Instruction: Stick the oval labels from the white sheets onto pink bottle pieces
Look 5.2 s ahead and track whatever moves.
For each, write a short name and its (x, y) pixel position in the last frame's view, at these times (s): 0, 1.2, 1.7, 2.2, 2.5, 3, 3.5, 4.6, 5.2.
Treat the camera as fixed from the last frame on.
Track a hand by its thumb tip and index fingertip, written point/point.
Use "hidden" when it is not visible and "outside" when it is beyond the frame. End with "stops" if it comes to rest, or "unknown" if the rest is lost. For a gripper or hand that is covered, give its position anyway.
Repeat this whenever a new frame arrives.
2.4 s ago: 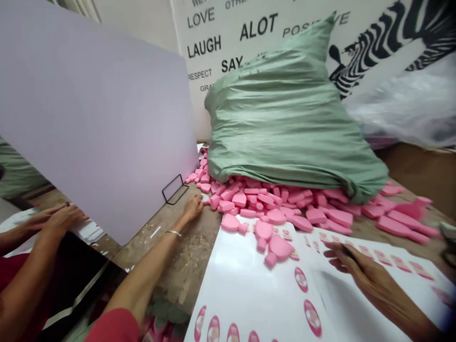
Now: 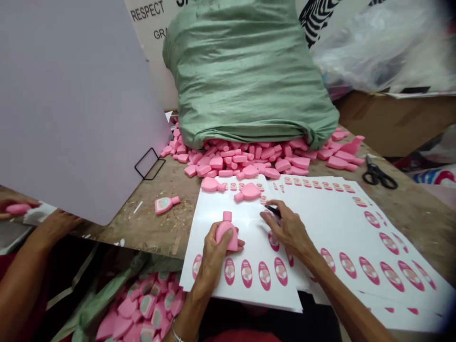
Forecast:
black tweezers: (274, 211) (286, 214) (368, 216) (306, 231) (270, 240) (267, 241) (274, 237) (267, 249) (265, 248)
pink bottle piece: (227, 233) (223, 189) (226, 212) (235, 233) (243, 248) (241, 248) stops
white label sheet: (241, 239) (245, 240) (331, 247) (335, 242) (338, 238) stops
pale green oval label: hidden hidden (256, 246) (256, 246) (256, 246) (256, 246) (256, 246) (240, 252) (240, 251)
left hand: (231, 227)/(232, 227) (231, 181)/(225, 183) (236, 208)/(232, 208) (241, 228)/(243, 230) (249, 244)/(250, 240) (247, 242)/(248, 241) (245, 241)/(247, 240) (223, 234)/(244, 237) (234, 240)/(246, 238)
right hand: (262, 212)/(263, 204) (278, 212)/(285, 220) (347, 210)/(359, 221) unknown

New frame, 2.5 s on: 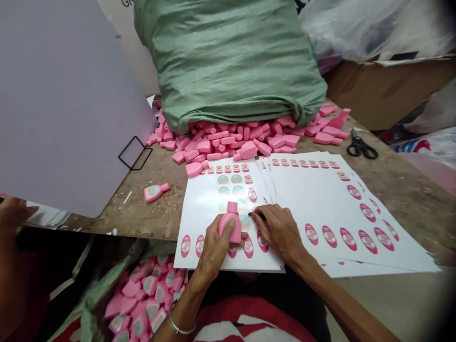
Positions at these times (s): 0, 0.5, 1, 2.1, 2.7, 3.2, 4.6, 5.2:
black tweezers: (256, 215) (254, 217) (260, 212) (251, 222) (249, 221) (250, 196) (237, 216) (236, 217)
pink bottle piece: (230, 224) (228, 224) (228, 224) (223, 225) (224, 225) (223, 232) (152, 208) (152, 208)
pink bottle piece: (247, 150) (247, 150) (247, 150) (247, 150) (247, 150) (247, 150) (213, 225) (213, 226)
pale green oval label: (245, 222) (245, 222) (245, 222) (225, 227) (224, 226) (223, 234) (148, 208) (148, 208)
left hand: (235, 219)/(237, 217) (233, 218)/(235, 218) (230, 217)/(234, 217) (209, 213)/(231, 214) (218, 217)/(231, 215) (229, 234)/(234, 226) (212, 219)/(215, 217) (212, 220)/(215, 217)
right hand: (254, 216)/(254, 216) (249, 216)/(254, 217) (253, 214)/(257, 212) (232, 221)/(232, 218) (233, 221)/(234, 217) (235, 201)/(239, 188) (235, 215)/(238, 220) (232, 217)/(236, 218)

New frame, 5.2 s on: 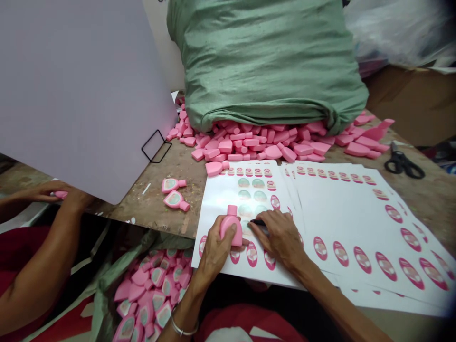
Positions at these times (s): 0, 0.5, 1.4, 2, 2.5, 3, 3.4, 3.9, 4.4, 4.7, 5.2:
black tweezers: (259, 223) (272, 221) (259, 220) (226, 163) (288, 191) (280, 210) (280, 208) (281, 208) (281, 211) (292, 213) (283, 217)
pink bottle piece: (231, 228) (234, 228) (236, 225) (181, 194) (196, 166) stops
pink bottle piece: (216, 168) (216, 168) (216, 168) (214, 168) (241, 219) (257, 214) (255, 215) (255, 214) (254, 213) (255, 214) (256, 218)
pale green oval label: (246, 228) (246, 228) (236, 228) hidden hidden hidden hidden hidden hidden hidden hidden
pale green oval label: hidden hidden hidden hidden hidden hidden (266, 210) (266, 210) (264, 211) (265, 215) (258, 222)
left hand: (237, 223)/(238, 220) (220, 215)/(239, 216) (244, 231)/(243, 218) (182, 201)/(174, 184) (253, 215)/(253, 214) (266, 211)/(260, 207) (264, 212)/(260, 207) (263, 211)/(258, 206) (261, 209)/(257, 205) (243, 199)/(259, 202) (241, 202)/(262, 202)
right hand: (254, 222)/(259, 224) (254, 219)/(254, 215) (245, 220)/(246, 210) (226, 167)/(226, 161) (273, 194)/(268, 194) (277, 207)/(277, 210) (275, 207)/(277, 211) (275, 207)/(276, 209) (274, 209)/(279, 210) (277, 209)/(273, 206) (269, 215)/(264, 210)

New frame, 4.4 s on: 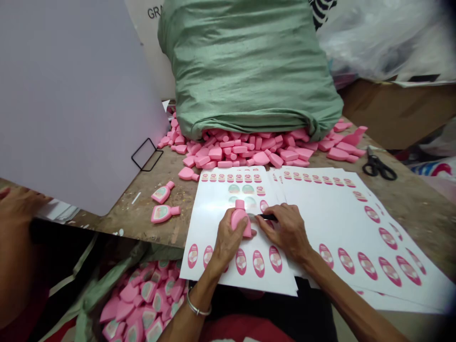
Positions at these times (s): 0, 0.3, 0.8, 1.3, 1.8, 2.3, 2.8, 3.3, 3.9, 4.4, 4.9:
black tweezers: (267, 217) (276, 219) (267, 222) (265, 218) (253, 188) (270, 164) (250, 212) (247, 214) (255, 221) (252, 221) (276, 168)
pink bottle piece: (241, 219) (241, 221) (241, 224) (242, 223) (227, 224) (186, 186) stops
pink bottle piece: hidden hidden hidden hidden hidden (257, 160) (222, 223) (222, 223) (223, 223) (222, 223) (184, 211)
pale green oval label: (251, 218) (250, 222) (243, 228) (243, 225) (228, 226) (187, 185) stops
pale green oval label: hidden hidden hidden hidden hidden (235, 215) (235, 215) (235, 215) (230, 224) (228, 225) hidden
left hand: (248, 215)/(245, 212) (229, 207)/(246, 208) (227, 209)/(248, 209) (253, 227)/(250, 212) (233, 224)/(234, 214) (228, 192)/(226, 185) (224, 213)/(228, 215) (225, 214)/(230, 215) (211, 209)/(233, 211) (225, 216)/(233, 211) (197, 215)/(191, 204)
right hand: (261, 215)/(266, 216) (261, 215)/(259, 212) (254, 221)/(249, 217) (251, 220)/(256, 201) (242, 196)/(246, 178) (253, 175)/(261, 166) (248, 211)/(249, 212) (243, 215)/(247, 216) (237, 219)/(236, 215) (236, 219)/(235, 214) (260, 174)/(269, 167)

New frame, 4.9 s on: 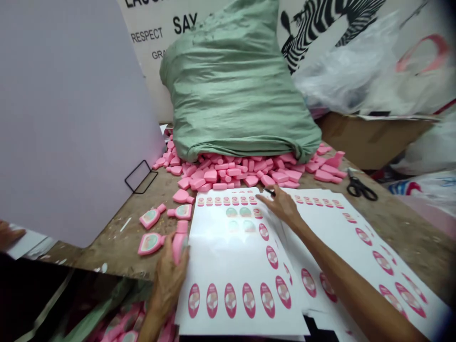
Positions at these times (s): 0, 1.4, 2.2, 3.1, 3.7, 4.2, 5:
black tweezers: (270, 192) (245, 223) (249, 233) (288, 176) (262, 235) (262, 222) (261, 225)
pink bottle piece: (180, 242) (178, 218) stops
pink bottle piece: hidden (225, 234) (226, 236) (166, 225) (179, 237) stops
pink bottle piece: hidden hidden hidden (285, 177) (243, 224) (244, 236) (244, 235)
pale green oval label: (249, 226) (249, 226) (228, 237) hidden hidden hidden hidden
left hand: (193, 246)/(187, 233) (234, 228)/(230, 229) (210, 223)/(233, 227) (175, 228)/(165, 214) (249, 219)/(250, 217) (251, 225)/(248, 225) (248, 223)/(247, 223)
right hand: (256, 198)/(264, 191) (241, 223)/(244, 223) (235, 233)/(231, 231) (277, 181)/(288, 176) (252, 238)/(254, 225) (259, 223)/(261, 225) (259, 227)/(260, 228)

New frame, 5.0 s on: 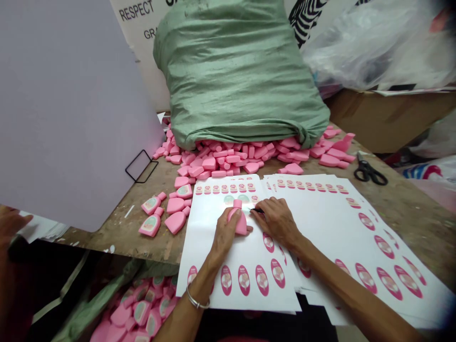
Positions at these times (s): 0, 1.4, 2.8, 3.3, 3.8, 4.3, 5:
black tweezers: (257, 210) (259, 217) hidden (255, 195) (254, 196) (255, 196) (263, 198)
pink bottle piece: (237, 219) (233, 217) (160, 215) stops
pink bottle piece: hidden hidden (252, 203) (237, 203) stops
pale green oval label: (247, 213) (235, 220) hidden hidden hidden hidden hidden
left hand: (242, 208)/(242, 208) (220, 204)/(242, 210) (250, 211)/(252, 195) (244, 195)/(239, 201) (243, 193)/(239, 198) (242, 193)/(239, 197) (219, 188)/(242, 196)
right hand: (255, 211)/(256, 212) (242, 217)/(240, 213) unknown

